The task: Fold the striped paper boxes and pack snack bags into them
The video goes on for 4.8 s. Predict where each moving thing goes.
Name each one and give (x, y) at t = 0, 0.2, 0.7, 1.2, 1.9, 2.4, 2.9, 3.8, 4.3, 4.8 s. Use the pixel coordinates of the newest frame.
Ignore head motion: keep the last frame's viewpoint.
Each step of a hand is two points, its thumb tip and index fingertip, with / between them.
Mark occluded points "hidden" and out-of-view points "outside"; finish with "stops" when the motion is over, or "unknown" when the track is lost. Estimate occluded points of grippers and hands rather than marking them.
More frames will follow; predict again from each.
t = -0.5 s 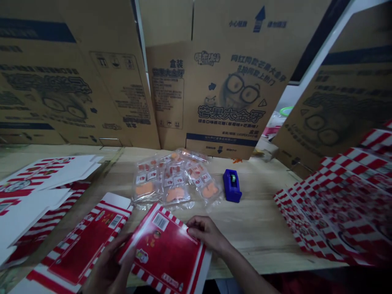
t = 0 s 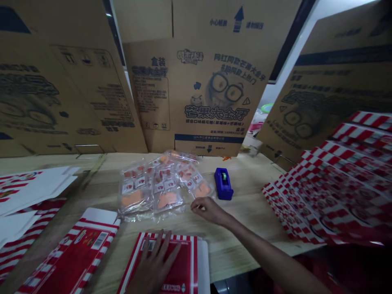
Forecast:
red striped paper box: (168, 265) (168, 267) (168, 268) (156, 267) (147, 270) (151, 268) (153, 266) (148, 271) (161, 287) outside
clear snack bag: (194, 181) (194, 181) (194, 182) (199, 200) (208, 231) (210, 241) (207, 241) hidden hidden hidden
left hand: (165, 273)/(179, 245) (164, 279)/(181, 245) (164, 280)/(179, 245) outside/(168, 244) outside/(156, 244) (164, 293)/(161, 239) (169, 287)/(163, 237) (171, 290)/(161, 236) unknown
right hand: (196, 213)/(191, 214) (210, 194)/(206, 195) (182, 191)/(183, 196) unknown

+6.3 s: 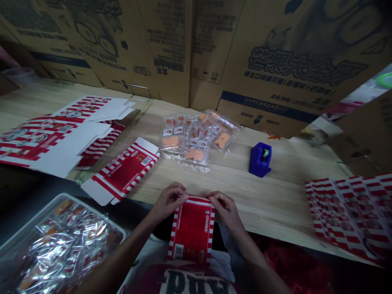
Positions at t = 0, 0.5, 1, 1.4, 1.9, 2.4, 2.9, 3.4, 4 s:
red striped paper box: (192, 230) (191, 229) (195, 230) (199, 226) (197, 226) (197, 228) (197, 232) (199, 236) (200, 239)
left hand: (187, 197)/(186, 200) (187, 192)/(184, 196) (186, 196)/(186, 200) (185, 193)/(186, 194) (189, 193)/(186, 196) (191, 192)/(188, 195) (198, 195)/(195, 197) (201, 196)/(200, 199) (200, 203)/(200, 203)
right hand: (212, 199)/(211, 204) (209, 194)/(211, 200) (210, 203)/(208, 204) (276, 169)/(273, 169) (267, 160)/(267, 165) (262, 174)/(258, 177) (225, 188)/(229, 189) (205, 201)/(209, 196) (205, 202)/(204, 202)

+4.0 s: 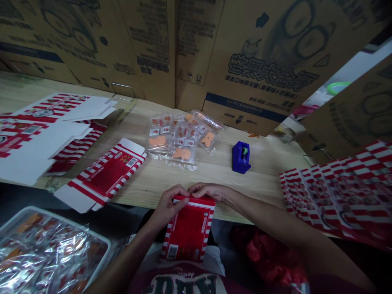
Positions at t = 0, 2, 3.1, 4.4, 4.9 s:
red striped paper box: (188, 229) (277, 202) stops
red striped paper box: (104, 176) (109, 168) (190, 186) (181, 215) (182, 214)
left hand: (188, 199)/(188, 198) (125, 176)/(104, 146) (178, 188)/(178, 195) (174, 181)/(175, 180) (173, 181)/(173, 184)

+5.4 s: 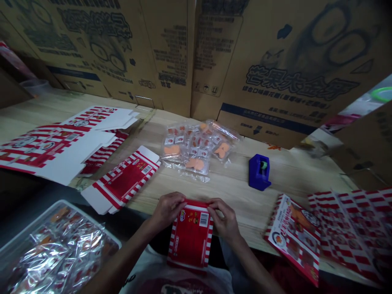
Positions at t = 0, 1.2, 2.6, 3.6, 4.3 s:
red striped paper box: (191, 234) (193, 232) (179, 224) (174, 230) (173, 205)
left hand: (185, 204)/(186, 206) (188, 203)/(189, 198) (197, 189)/(196, 186) (191, 199)/(193, 196) (166, 234)/(181, 192)
right hand: (210, 208)/(209, 211) (253, 177)/(262, 178) unknown

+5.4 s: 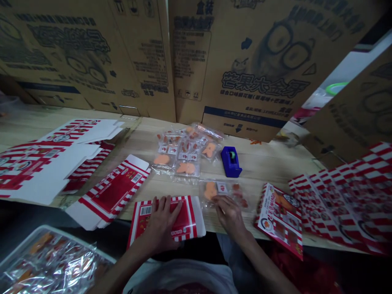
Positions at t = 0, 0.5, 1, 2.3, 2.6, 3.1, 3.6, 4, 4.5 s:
red striped paper box: (167, 220) (165, 216) (167, 216) (172, 210) (182, 203) (191, 234) (189, 241) stops
clear snack bag: (223, 194) (216, 214) (215, 213) hidden hidden hidden hidden hidden hidden
left hand: (174, 240)/(180, 201) (177, 236)/(178, 197) (178, 234)/(181, 197) (184, 227)/(185, 192) (193, 217)/(174, 182) (181, 217)/(178, 194) (182, 206)/(174, 207) (183, 208)/(182, 209) (182, 203)/(181, 207)
right hand: (217, 204)/(210, 207) (202, 200)/(198, 200) (199, 196)/(192, 199) (202, 204)/(201, 198) (204, 208)/(214, 205) (210, 207)/(210, 196) (203, 206)/(208, 201) (204, 207)/(202, 210) (203, 202)/(204, 206)

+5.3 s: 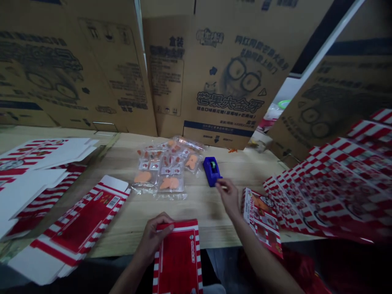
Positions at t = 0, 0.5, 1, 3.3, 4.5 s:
red striped paper box: (178, 260) (179, 257) (179, 260) (193, 234) (260, 212)
left hand: (174, 224)/(173, 230) (172, 223)/(172, 228) (174, 223)/(174, 222) (190, 256)/(198, 245) (136, 213)/(124, 199)
right hand: (216, 185)/(216, 184) (216, 172)/(216, 176) (219, 185)/(218, 188) (216, 200)/(206, 215) unknown

